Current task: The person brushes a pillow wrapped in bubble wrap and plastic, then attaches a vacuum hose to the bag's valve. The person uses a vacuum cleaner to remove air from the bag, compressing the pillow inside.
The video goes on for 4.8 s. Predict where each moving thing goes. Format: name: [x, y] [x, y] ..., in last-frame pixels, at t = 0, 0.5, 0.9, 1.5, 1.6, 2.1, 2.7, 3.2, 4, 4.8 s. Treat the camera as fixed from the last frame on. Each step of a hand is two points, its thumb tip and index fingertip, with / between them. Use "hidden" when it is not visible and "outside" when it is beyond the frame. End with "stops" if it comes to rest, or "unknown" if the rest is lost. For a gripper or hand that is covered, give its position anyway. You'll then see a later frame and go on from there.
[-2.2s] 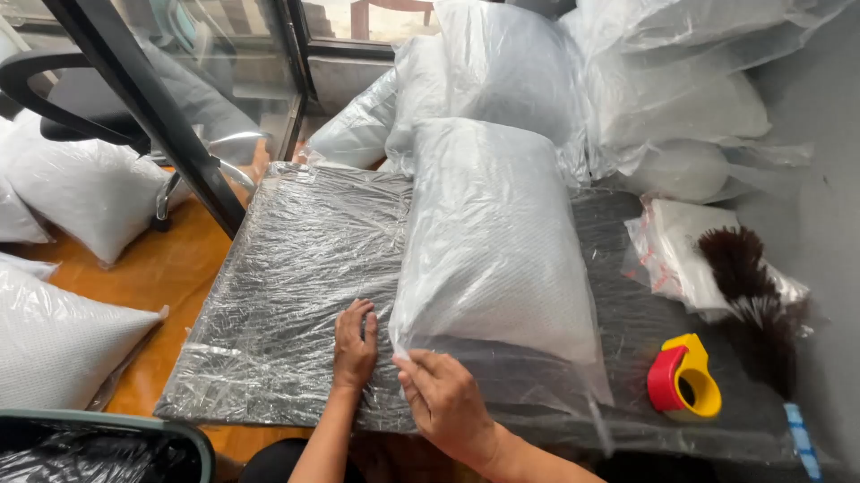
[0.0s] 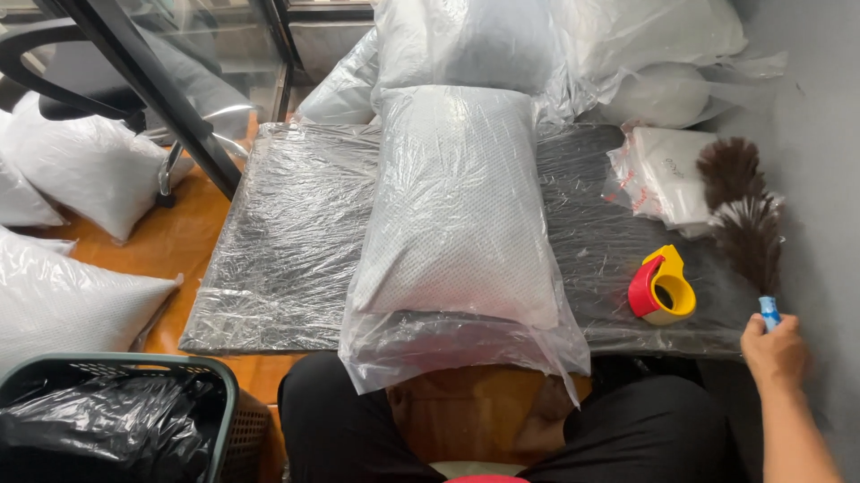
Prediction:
feather duster with blue handle: [748, 228] [474, 290] [566, 200] [424, 218] [510, 153] [456, 170] [474, 125] [562, 157] [472, 350] [453, 322]
right hand: [762, 318]/[778, 326] [588, 325]/[583, 304] [607, 262]/[617, 252] [527, 241]/[534, 233] [572, 216]/[584, 215] [552, 216]/[559, 202] [537, 184]/[549, 178] [591, 221]/[598, 224] [582, 392]/[585, 374] [562, 364]/[571, 358]

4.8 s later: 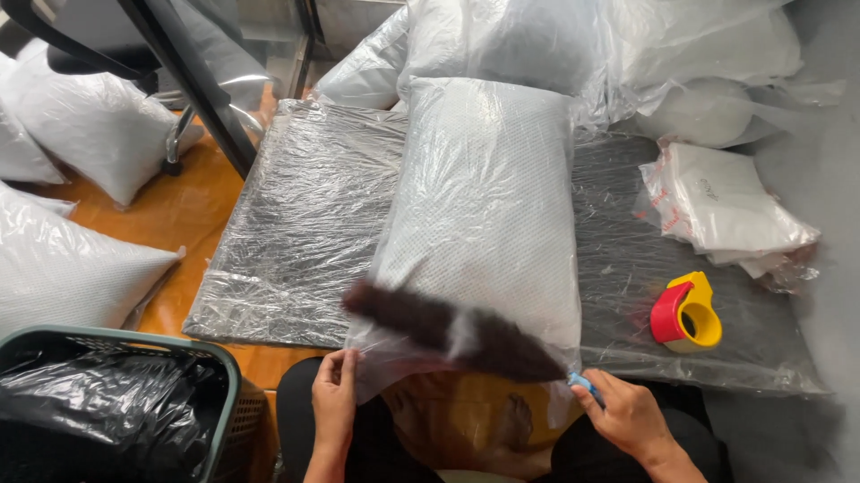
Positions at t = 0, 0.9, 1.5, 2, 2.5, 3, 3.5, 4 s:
white pillow in clear plastic bag: [481, 217] [481, 216] [479, 217] [479, 207] [481, 214] [484, 212] [485, 210] [503, 150]
feather duster with blue handle: [477, 341] [600, 176] [578, 126] [441, 137] [411, 321] [607, 295] [619, 227] [700, 124]
left hand: [350, 353]/[356, 352] [442, 307]/[396, 270] [440, 311]/[393, 275] [439, 312]/[393, 277] [433, 322]/[420, 292] [435, 319]/[391, 280] [444, 316]/[375, 283] [483, 274]/[479, 271]
right hand: [578, 388]/[588, 381] [612, 238]/[619, 224] [580, 190]/[594, 171] [455, 208]/[456, 193] [507, 394]/[493, 359] [613, 397]/[596, 411] [567, 321]/[569, 331] [575, 271]/[576, 279]

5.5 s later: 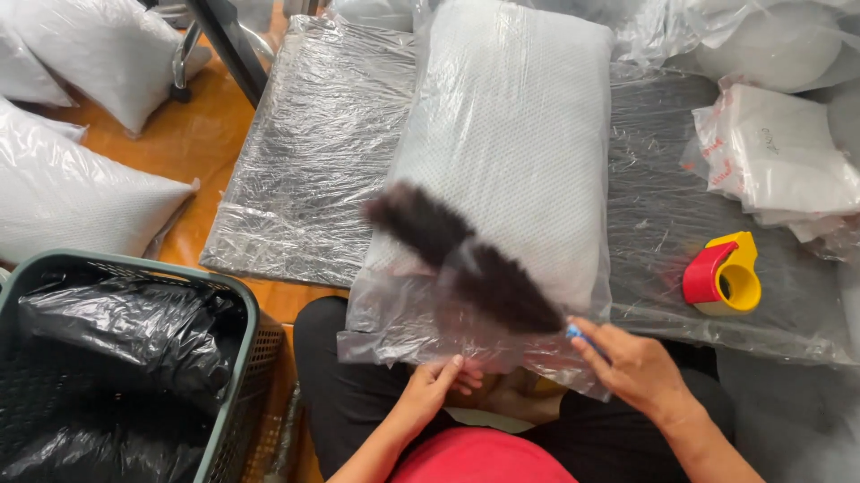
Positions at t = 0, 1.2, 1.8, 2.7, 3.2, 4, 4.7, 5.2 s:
feather duster with blue handle: [484, 275] [553, 71] [453, 160] [547, 32] [627, 137] [625, 228] [534, 278] [602, 163]
left hand: [458, 357]/[477, 370] [520, 246]/[467, 185] [516, 244]/[461, 189] [517, 243]/[462, 190] [512, 247]/[465, 190] [393, 233]/[382, 236] [367, 247]/[399, 291] [366, 259]/[393, 268]
right hand: [581, 343]/[574, 314] [632, 141]/[642, 116] [565, 141]/[542, 124] [654, 73]/[649, 64] [644, 225]/[635, 223] [617, 363]/[619, 336] [620, 373]/[622, 346] [629, 287]/[644, 255]

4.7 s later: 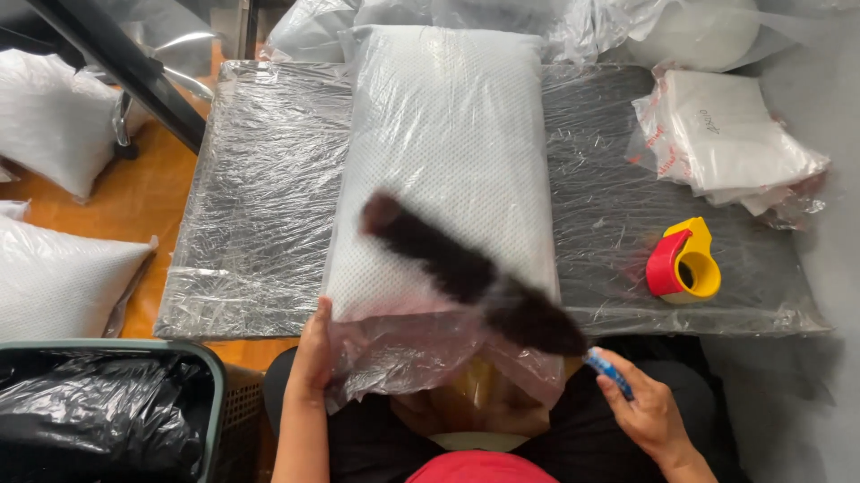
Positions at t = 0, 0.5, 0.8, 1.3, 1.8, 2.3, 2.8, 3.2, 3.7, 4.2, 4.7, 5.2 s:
feather duster with blue handle: [500, 298] [542, 181] [392, 251] [386, 168] [584, 30] [449, 112] [472, 362] [476, 359] [600, 189] [488, 180] [510, 246] [431, 365]
left hand: [321, 298]/[362, 336] [323, 310]/[356, 311] [337, 305]/[353, 300] [341, 300]/[356, 305] [333, 311]/[351, 300] [334, 309]/[350, 296] [316, 308]/[349, 310] [310, 309]/[340, 296] [324, 313]/[337, 307] [322, 339]/[334, 331] [308, 332]/[324, 331] [301, 335]/[315, 349]
right hand: [597, 384]/[595, 356] [587, 301]/[597, 266] [522, 277]/[515, 246] [487, 157]/[482, 139] [606, 45]/[628, 55] [522, 181]/[533, 165] [595, 362]/[618, 359] [598, 387]/[617, 388] [593, 277]/[600, 252] [564, 319]/[562, 284] [585, 369]/[584, 338] [557, 398]/[550, 367]

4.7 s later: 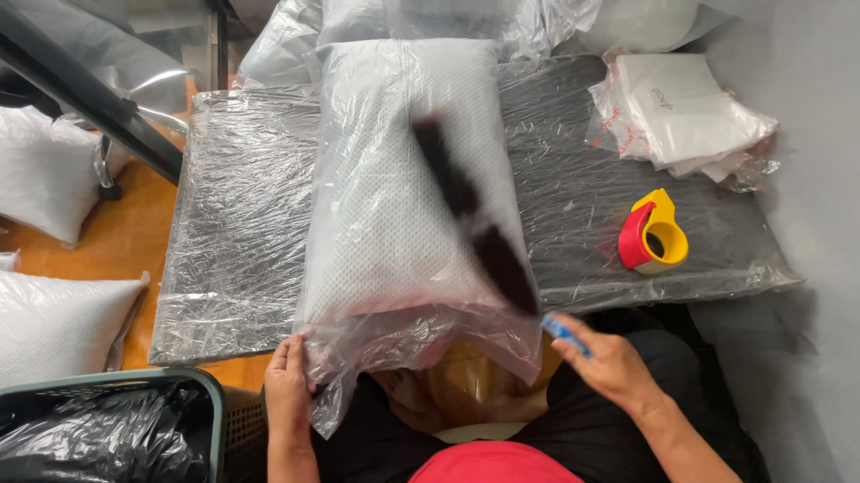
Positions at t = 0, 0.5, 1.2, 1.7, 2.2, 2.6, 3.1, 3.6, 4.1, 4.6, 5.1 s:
white pillow in clear plastic bag: [414, 184] [412, 186] [414, 192] [419, 183] [416, 186] [418, 185] [435, 171] [427, 175] [422, 175] [422, 153] [408, 177]
feather duster with blue handle: [484, 235] [419, 357] [443, 159] [495, 145] [692, 144] [689, 156] stops
left hand: [297, 339]/[313, 337] [290, 343]/[306, 355] [369, 302]/[307, 277] [382, 314]/[326, 287] [376, 319]/[324, 286] [349, 293]/[332, 293] [353, 258]/[357, 265] [343, 289]/[349, 308] [364, 281]/[363, 284] [403, 257]/[390, 281] [529, 343]/[514, 305]
right hand: [567, 344]/[564, 315] [543, 374]/[533, 345] [538, 222]/[540, 192] [575, 233]/[583, 211] [725, 231]/[755, 218] [506, 296]/[520, 270] [537, 267]/[569, 223] [511, 282]/[543, 235] [481, 294]/[528, 222] [479, 275]/[502, 248] [513, 307]/[492, 303]

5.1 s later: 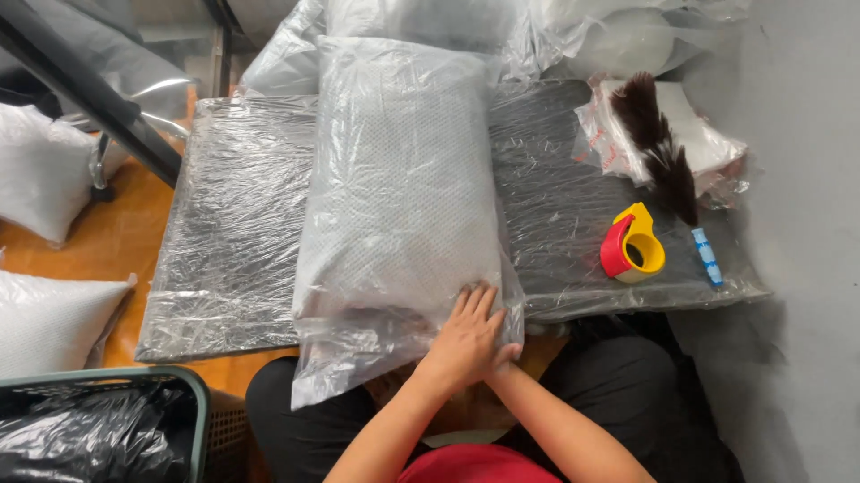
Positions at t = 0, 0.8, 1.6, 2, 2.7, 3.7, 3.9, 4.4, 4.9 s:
white pillow in clear plastic bag: [403, 188] [401, 205] [398, 204] [398, 216] [396, 203] [402, 191] [405, 190] [401, 194] [408, 185]
feather duster with blue handle: [668, 172] [668, 172] [668, 177] [513, 199] [477, 256] [529, 240] [640, 169] [666, 170] [666, 170]
left hand: [516, 349]/[502, 312] [324, 357]/[297, 348] [392, 376]/[401, 382] [388, 381]/[415, 390] [386, 388]/[393, 409] [373, 374]/[389, 349] [385, 356]/[394, 328] [401, 315]/[414, 297] [427, 311]/[419, 320]
right hand: [502, 317]/[481, 313] [552, 345]/[547, 345] [706, 260]/[718, 253] [602, 298]/[604, 278] [570, 329]/[573, 318] [558, 321]/[552, 308] [644, 295]/[648, 285] [568, 300]/[571, 273] [518, 300]/[522, 291]

